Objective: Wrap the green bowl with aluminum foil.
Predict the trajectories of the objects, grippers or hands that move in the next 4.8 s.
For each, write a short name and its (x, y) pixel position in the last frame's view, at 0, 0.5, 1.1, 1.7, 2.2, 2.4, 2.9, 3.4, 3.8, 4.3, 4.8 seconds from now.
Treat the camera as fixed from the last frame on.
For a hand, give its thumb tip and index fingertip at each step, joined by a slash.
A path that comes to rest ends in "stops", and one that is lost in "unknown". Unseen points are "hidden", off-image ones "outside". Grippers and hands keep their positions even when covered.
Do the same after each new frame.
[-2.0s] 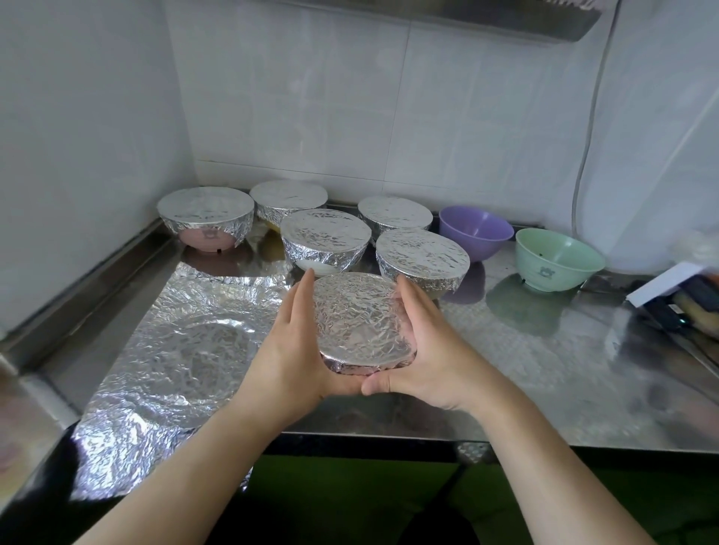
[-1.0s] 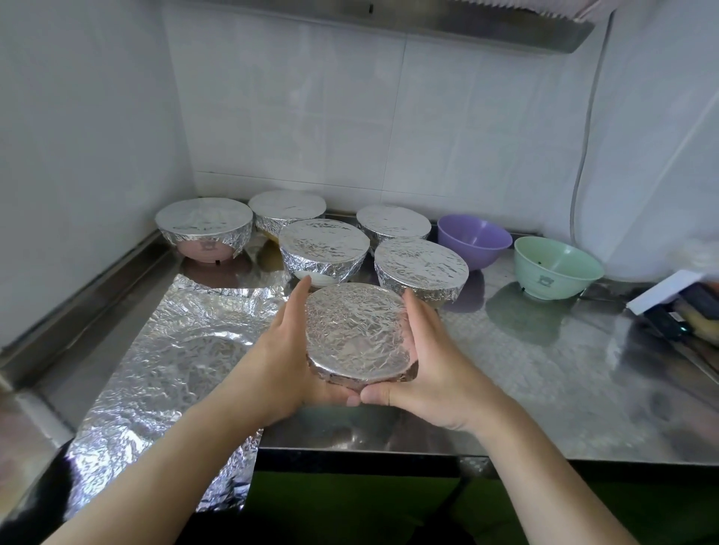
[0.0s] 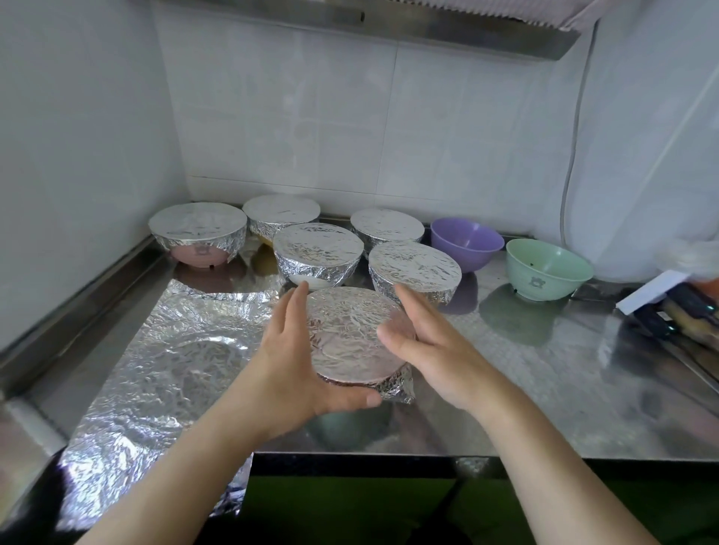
left hand: (383, 406)/(308, 274) (391, 392)/(306, 283) (355, 400)/(294, 283) (370, 406)/(302, 277) (362, 399)/(305, 277) (368, 404)/(301, 275) (371, 401)/(302, 276) (385, 403)/(315, 267) (377, 380)/(329, 292) (369, 413)/(311, 280) (389, 384)/(306, 283)
right hand: (374, 326)/(394, 279) (351, 384)/(403, 285) (388, 323)/(400, 282) (366, 378)/(396, 293) (362, 386)/(401, 290) (360, 386)/(406, 288) (366, 401)/(408, 291) (382, 300)/(403, 258) (355, 310)/(373, 275) (379, 294)/(394, 272) (369, 302)/(391, 277)

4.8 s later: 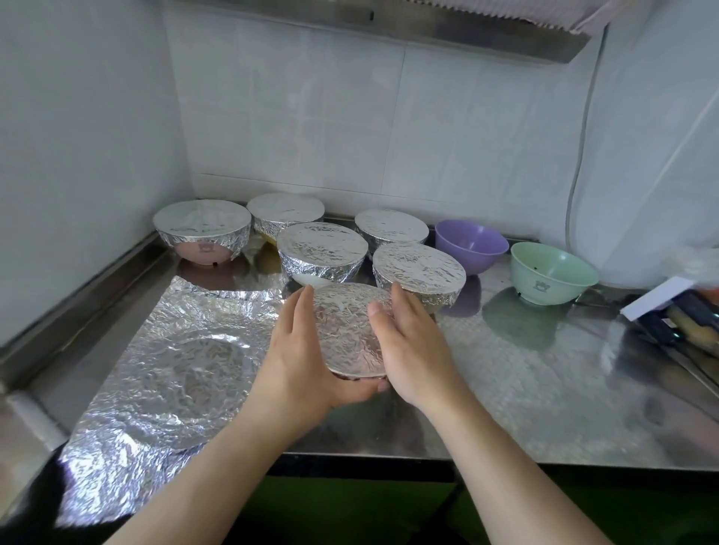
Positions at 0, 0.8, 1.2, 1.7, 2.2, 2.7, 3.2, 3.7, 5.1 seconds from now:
foil-covered green bowl: (349, 334) (352, 339) (349, 337) (366, 341) (359, 339) (359, 343) (361, 344) (360, 343) (365, 345)
left hand: (393, 386)/(311, 282) (397, 400)/(298, 287) (369, 325)/(311, 278) (329, 316)/(313, 287) (371, 347)/(307, 288) (374, 405)/(311, 285) (369, 407)/(311, 283) (374, 411)/(314, 283) (348, 300)/(311, 274)
right hand: (373, 303)/(396, 278) (390, 304)/(404, 284) (378, 293)/(383, 274) (424, 316)/(409, 294) (402, 293)/(395, 277) (376, 396)/(387, 296) (370, 407)/(389, 290) (361, 407)/(391, 282) (379, 286)/(371, 288)

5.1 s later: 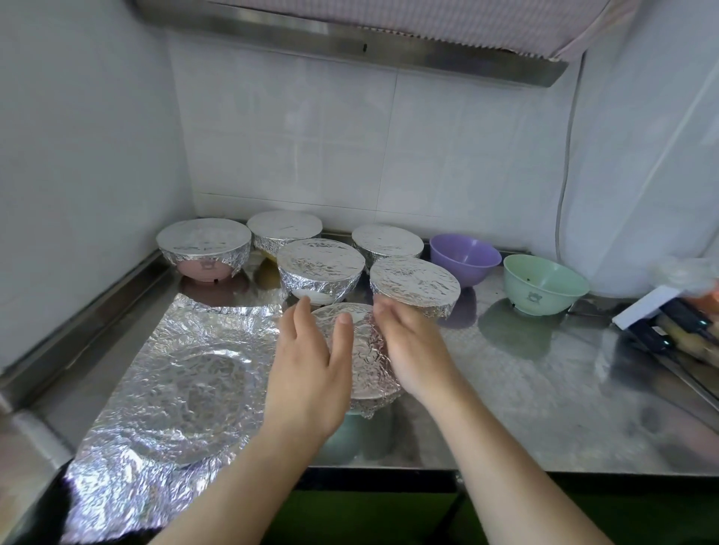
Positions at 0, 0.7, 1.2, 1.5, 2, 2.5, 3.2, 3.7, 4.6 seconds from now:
left hand: (347, 315)/(311, 290) (349, 324)/(312, 297) (331, 320)/(321, 300) (309, 337)/(320, 311) (342, 332)/(311, 310) (318, 320)/(316, 305) (298, 372)/(307, 311) (330, 334)/(305, 314) (297, 326)/(301, 309)
right hand: (376, 300)/(369, 302) (369, 307)/(368, 297) (391, 307)/(380, 307) (412, 316)/(395, 309) (410, 307)/(400, 309) (402, 300)/(394, 314) (424, 315)/(399, 309) (400, 310)/(390, 304) (407, 308)/(393, 311)

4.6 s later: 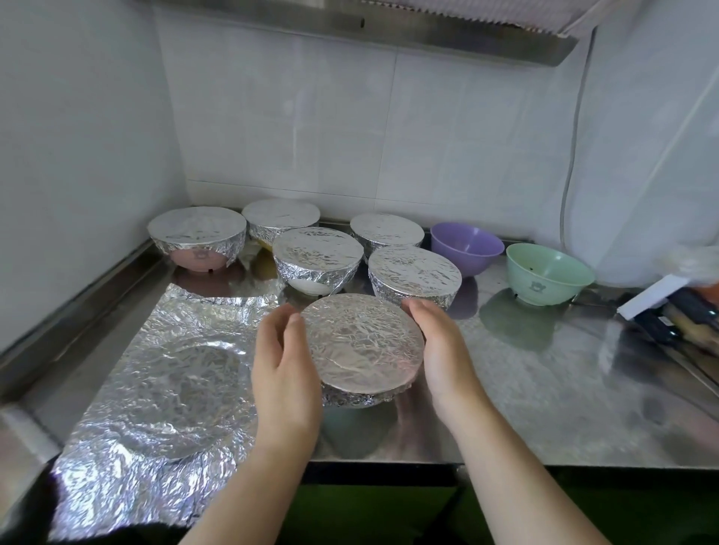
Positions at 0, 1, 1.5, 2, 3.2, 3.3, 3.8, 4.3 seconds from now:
foil-covered green bowl: (361, 351) (365, 351) (366, 354) (372, 354) (385, 356) stops
left hand: (291, 316)/(296, 299) (299, 338)/(312, 298) (319, 313)/(308, 300) (324, 323)/(306, 303) (330, 313)/(330, 294) (324, 318)/(327, 295) (309, 332)/(335, 310) (317, 331)/(341, 324)
right hand: (406, 298)/(391, 301) (410, 310)/(401, 299) (396, 302)/(382, 298) (402, 302)/(390, 294) (412, 297)/(395, 295) (416, 302)/(395, 298) (428, 301)/(402, 306) (437, 311)/(409, 311)

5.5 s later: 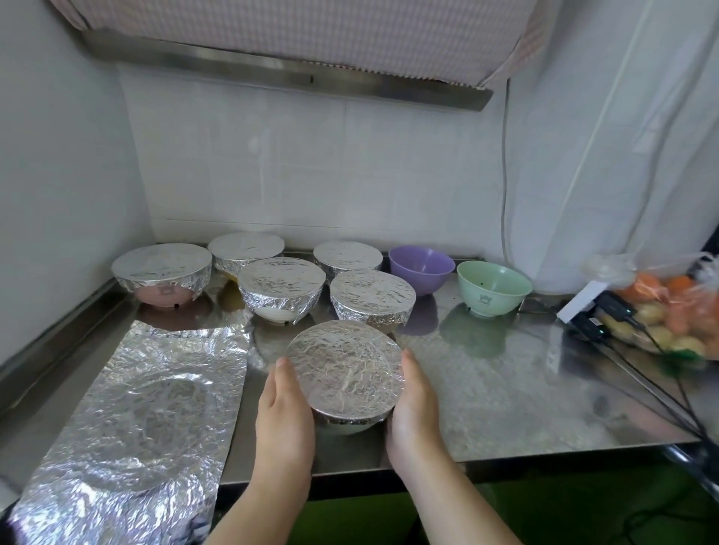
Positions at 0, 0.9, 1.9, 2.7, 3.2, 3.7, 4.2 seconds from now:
foil-covered green bowl: (346, 375) (469, 314) stops
green bowl with food scraps: (493, 289) (493, 289) (500, 277) (498, 205) (305, 364) (275, 390) (249, 389)
aluminum foil sheet: (146, 427) (146, 427) (146, 427) (146, 427) (146, 427) (146, 427) (138, 449)
left hand: (280, 357)/(284, 351) (447, 301)/(443, 297) (468, 268)/(466, 275) (450, 193)/(441, 214) (251, 327)/(272, 350) (226, 351)/(245, 370) (133, 383)/(110, 346)
right hand: (402, 350)/(376, 352) (517, 309)/(495, 306) (517, 292)/(512, 291) (528, 230)/(521, 230) (366, 344)/(350, 351) (359, 346)/(347, 358) (178, 392)/(172, 382)

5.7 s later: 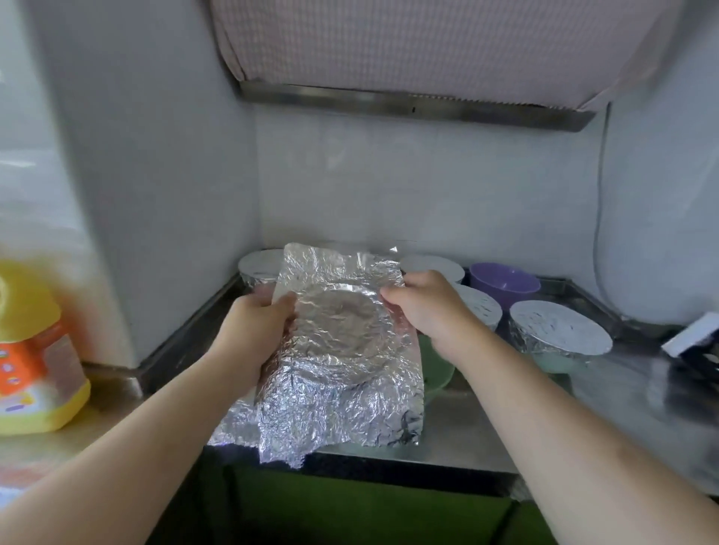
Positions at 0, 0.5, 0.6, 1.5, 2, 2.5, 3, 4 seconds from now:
aluminum foil sheet: (343, 351) (402, 377) (403, 375) (408, 381) (414, 390) (410, 399) stops
left hand: (294, 295)/(294, 322) (343, 317)/(339, 344) (344, 318)/(339, 346) (345, 319)/(336, 324) (426, 345)/(413, 320) (413, 355)/(413, 321) (404, 351)/(406, 324) (402, 355)/(394, 333)
right hand: (383, 286)/(389, 298) (443, 325)/(447, 347) (443, 328)/(446, 350) (450, 337)/(448, 357) (456, 329)/(455, 347) (406, 326)/(402, 328) (417, 334)/(407, 341) (411, 318)/(405, 330)

